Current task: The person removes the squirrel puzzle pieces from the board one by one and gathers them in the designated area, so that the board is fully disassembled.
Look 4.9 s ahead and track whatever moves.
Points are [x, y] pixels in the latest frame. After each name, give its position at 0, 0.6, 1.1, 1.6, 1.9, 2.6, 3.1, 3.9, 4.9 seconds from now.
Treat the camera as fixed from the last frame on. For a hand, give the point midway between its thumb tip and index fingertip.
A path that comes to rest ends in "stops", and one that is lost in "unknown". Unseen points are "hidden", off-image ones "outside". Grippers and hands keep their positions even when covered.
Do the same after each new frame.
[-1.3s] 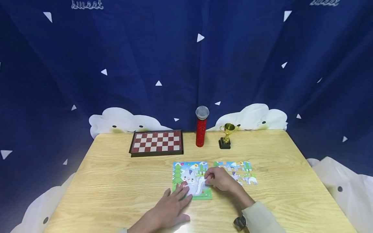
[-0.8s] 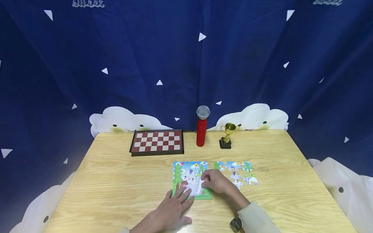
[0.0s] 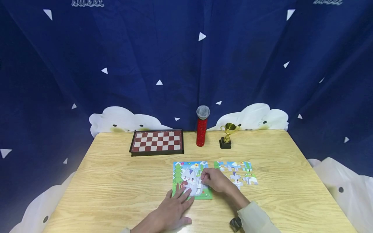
puzzle corner piece with squirrel tail and grass: [204, 191] [206, 189] [226, 188] [244, 192] [253, 197] [257, 199] stops
right hand: [204, 180] [208, 179] [227, 178] [245, 182] [252, 186] [256, 186] [240, 178] [201, 183] [198, 186]

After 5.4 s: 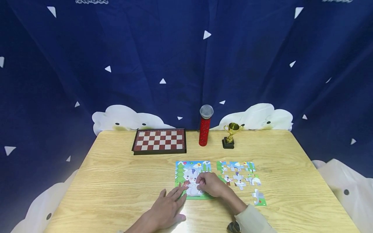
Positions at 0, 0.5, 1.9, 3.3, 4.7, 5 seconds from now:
puzzle piece with white squirrel body: [195, 190] [202, 190] [242, 196] hidden [243, 199] [243, 199]
right hand: [200, 185] [208, 183] [246, 189] [209, 183] [185, 182] [188, 179]

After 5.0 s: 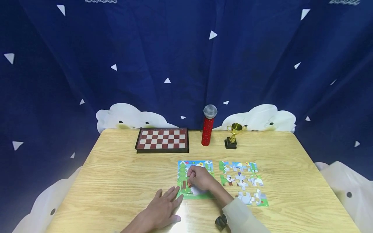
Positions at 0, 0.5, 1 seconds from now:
puzzle corner piece with tree trunk and acorn: [186, 188] [205, 188] [224, 195]
right hand: [191, 179] [208, 178] [224, 185]

